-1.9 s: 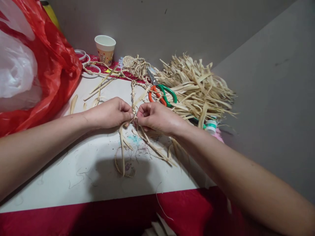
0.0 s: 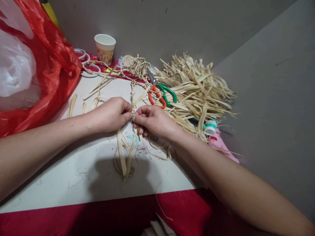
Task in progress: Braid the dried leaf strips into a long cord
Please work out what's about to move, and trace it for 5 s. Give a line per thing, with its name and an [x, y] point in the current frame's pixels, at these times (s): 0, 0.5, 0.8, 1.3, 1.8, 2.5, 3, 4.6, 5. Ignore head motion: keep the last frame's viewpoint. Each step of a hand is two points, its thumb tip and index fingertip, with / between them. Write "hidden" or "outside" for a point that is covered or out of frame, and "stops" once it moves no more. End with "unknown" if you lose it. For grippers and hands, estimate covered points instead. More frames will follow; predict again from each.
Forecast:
braided dried leaf cord: [133, 112] [133, 112] [133, 112] [133, 112] [132, 112] [131, 110] [131, 111] [132, 96] [133, 109]
left hand: [131, 116]/[127, 123] [131, 117]/[126, 124] [131, 118]/[126, 125] [129, 117]/[126, 123] [129, 116]/[125, 124] [128, 116]/[125, 123] [126, 116]/[123, 123] [140, 115]/[132, 127] [132, 113]/[134, 119]
right hand: [131, 119]/[135, 120] [131, 119]/[134, 121] [130, 120]/[136, 127] [133, 125]/[132, 123] [131, 120]/[133, 125] [130, 115]/[132, 122] [130, 117]/[133, 123] [133, 113]/[137, 118] [134, 112]/[136, 118]

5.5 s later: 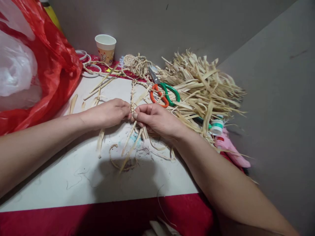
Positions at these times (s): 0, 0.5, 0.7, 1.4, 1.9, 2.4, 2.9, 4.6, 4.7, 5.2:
left hand: [130, 114]/[129, 121] [134, 114]/[129, 120] [135, 114]/[129, 122] [134, 116]/[128, 122] [131, 111]/[132, 118] [134, 114]/[133, 123] [132, 117]/[127, 124] [132, 106]/[134, 111] [137, 114]/[137, 118] [136, 119]/[129, 124]
right hand: [132, 116]/[139, 123] [134, 118]/[137, 125] [135, 119]/[134, 118] [133, 121]/[135, 127] [138, 116]/[143, 127] [132, 110]/[136, 121] [133, 117]/[142, 122] [133, 111]/[132, 119] [133, 111]/[135, 120] [132, 114]/[137, 122]

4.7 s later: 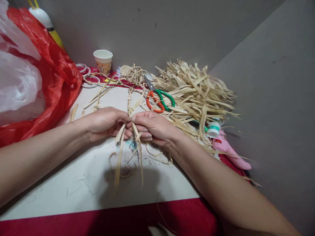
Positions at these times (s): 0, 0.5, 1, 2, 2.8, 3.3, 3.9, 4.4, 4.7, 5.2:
left hand: [132, 122]/[132, 125] [132, 126]/[125, 131] [132, 125]/[125, 129] [131, 121]/[121, 128] [130, 122]/[124, 125] [128, 126]/[123, 131] [123, 141]/[123, 138] [135, 157]/[128, 171] [128, 115]/[131, 117] [134, 126]/[130, 133]
right hand: [128, 119]/[131, 127] [128, 121]/[133, 129] [129, 127]/[132, 133] [127, 127]/[129, 135] [125, 117]/[129, 131] [129, 126]/[136, 130] [129, 125]/[139, 132] [129, 122]/[129, 130] stops

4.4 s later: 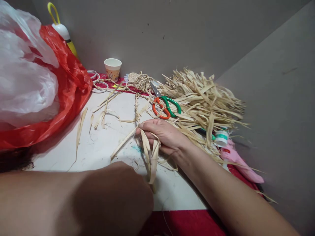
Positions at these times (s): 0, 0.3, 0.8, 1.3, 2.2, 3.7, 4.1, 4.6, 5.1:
braided dried leaf cord: [137, 122] [137, 120] [138, 122] [141, 118] [146, 110] [144, 113] [144, 112] [143, 113] [140, 116]
single dried leaf strip: [108, 99] [108, 99] [108, 99] [108, 99] [108, 99] [102, 95] [102, 88] [110, 59] [104, 144]
left hand: [144, 161]/[136, 175] [137, 120]/[140, 122] [142, 131]/[138, 137] [145, 139]/[144, 141] [115, 158]/[111, 161] [118, 82]/[116, 82] [122, 83]/[120, 80] [142, 50]/[143, 48] [135, 125]/[133, 129]
right hand: [137, 127]/[137, 134] [138, 125]/[140, 133] [138, 127]/[139, 135] [144, 119]/[142, 124] [147, 116]/[146, 122] [143, 120]/[141, 127] [142, 120]/[140, 126] [141, 121]/[140, 129] [139, 122]/[137, 130]

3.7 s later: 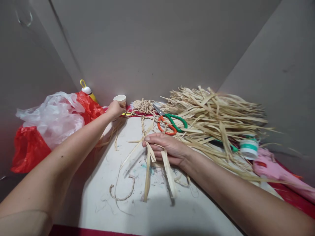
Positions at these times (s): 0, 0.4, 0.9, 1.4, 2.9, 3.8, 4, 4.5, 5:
braided dried leaf cord: [144, 135] [144, 134] [143, 135] [141, 138] [140, 142] stops
single dried leaf strip: [116, 123] [116, 118] [116, 102] [117, 163] [121, 166] [124, 164] [124, 163] [125, 167] [142, 164]
left hand: [126, 112]/[125, 112] [129, 112]/[127, 111] [135, 94]/[135, 94] [139, 145]/[137, 148] [140, 146]/[139, 148] [140, 146]/[138, 146] [139, 147]/[139, 147] [141, 148]/[140, 148] [142, 149]/[142, 150]
right hand: [144, 141]/[144, 146] [143, 140]/[143, 146] [142, 142]/[143, 148] [142, 143]/[142, 149] [140, 145]/[143, 152] stops

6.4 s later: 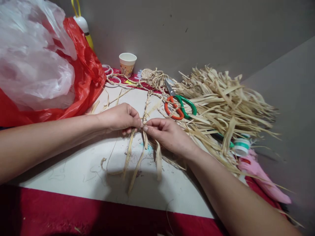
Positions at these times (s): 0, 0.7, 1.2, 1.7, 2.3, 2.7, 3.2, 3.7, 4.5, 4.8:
left hand: [144, 127]/[141, 129] [143, 127]/[141, 129] [146, 129]/[142, 129] [144, 124]/[140, 126] [142, 126]/[145, 128] [147, 129]/[149, 130] [146, 133]/[149, 131] [141, 121]/[143, 119] [148, 130]/[146, 135] [146, 130]/[141, 132]
right hand: [142, 129]/[144, 135] [143, 133]/[149, 143] [140, 140]/[140, 147] [146, 118]/[147, 128] [143, 125]/[150, 134] [145, 127]/[150, 135] [142, 127]/[152, 138] [146, 126]/[144, 131] [143, 134]/[149, 141] [146, 136]/[151, 141]

